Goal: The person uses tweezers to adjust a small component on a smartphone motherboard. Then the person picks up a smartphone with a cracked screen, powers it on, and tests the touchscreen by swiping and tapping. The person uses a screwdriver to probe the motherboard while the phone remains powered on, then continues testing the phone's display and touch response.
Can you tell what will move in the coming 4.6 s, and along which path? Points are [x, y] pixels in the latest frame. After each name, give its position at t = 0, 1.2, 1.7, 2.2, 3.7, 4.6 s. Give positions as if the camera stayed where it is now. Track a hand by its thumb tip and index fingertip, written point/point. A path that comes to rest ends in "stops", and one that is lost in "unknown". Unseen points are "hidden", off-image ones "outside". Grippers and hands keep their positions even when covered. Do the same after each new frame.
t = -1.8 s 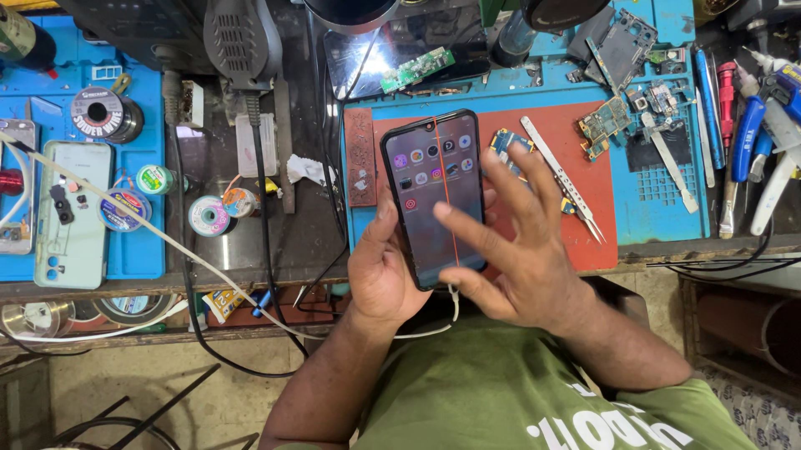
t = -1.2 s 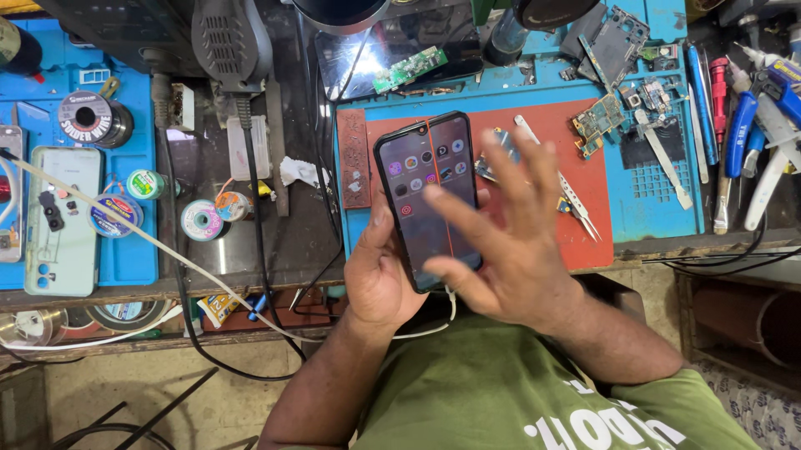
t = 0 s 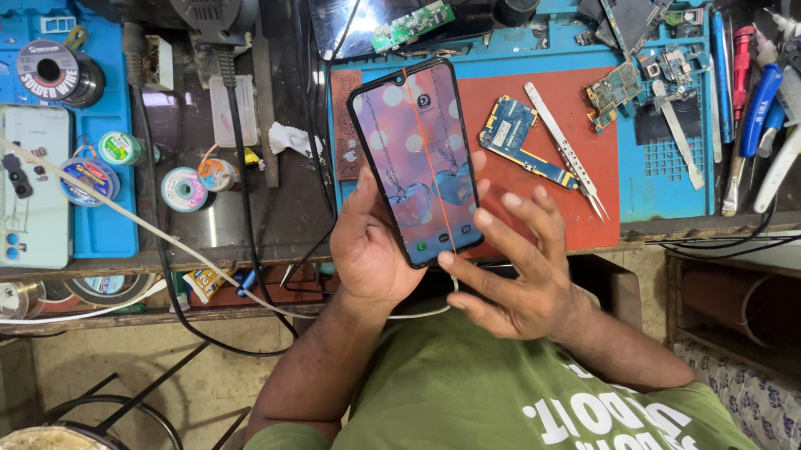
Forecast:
right hand: [449, 304]/[447, 265] [461, 301]/[459, 269] [440, 306]/[438, 270] [430, 306]/[427, 260] [503, 216]/[528, 215] [510, 191]/[517, 178]

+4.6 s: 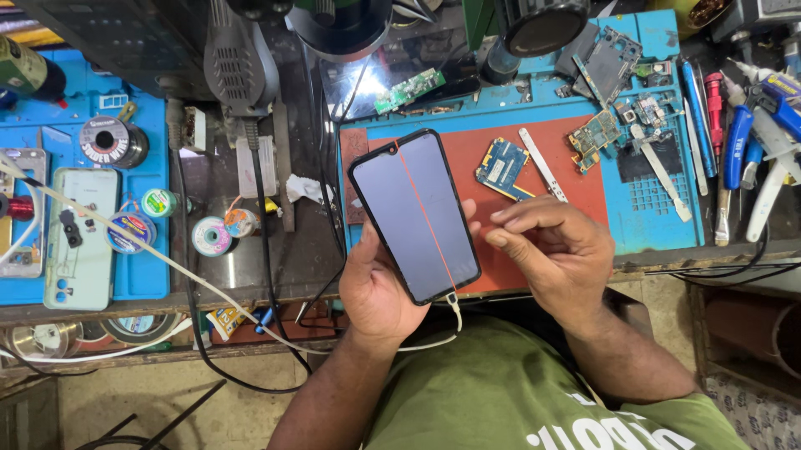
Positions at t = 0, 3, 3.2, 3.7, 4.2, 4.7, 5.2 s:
silver metal tweezers: [548, 177] [548, 177] [548, 177] [556, 171] [628, 203] [639, 169] [559, 191]
left hand: [363, 225]/[419, 186] [352, 232]/[399, 199] [353, 233]/[401, 193] [363, 230]/[413, 185] [361, 228]/[414, 184] [361, 229]/[411, 183] [364, 222]/[419, 179]
right hand: [502, 232]/[508, 220] outside [667, 255]/[679, 224] [559, 186]/[570, 170] [593, 220]/[634, 183] [588, 181]/[613, 161] [564, 202]/[568, 179]

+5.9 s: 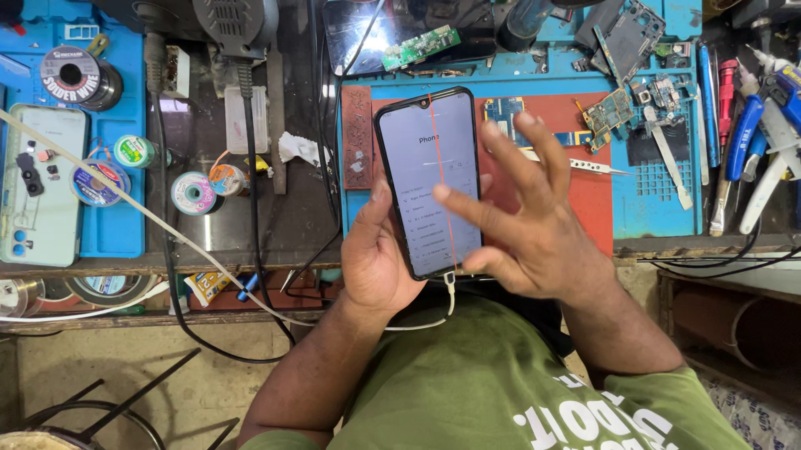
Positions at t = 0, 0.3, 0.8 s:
left hand: [376, 191]/[417, 145] [374, 186]/[420, 139] [371, 177]/[433, 147]
right hand: [464, 270]/[444, 200] [476, 275]/[454, 209] [455, 330]/[432, 272]

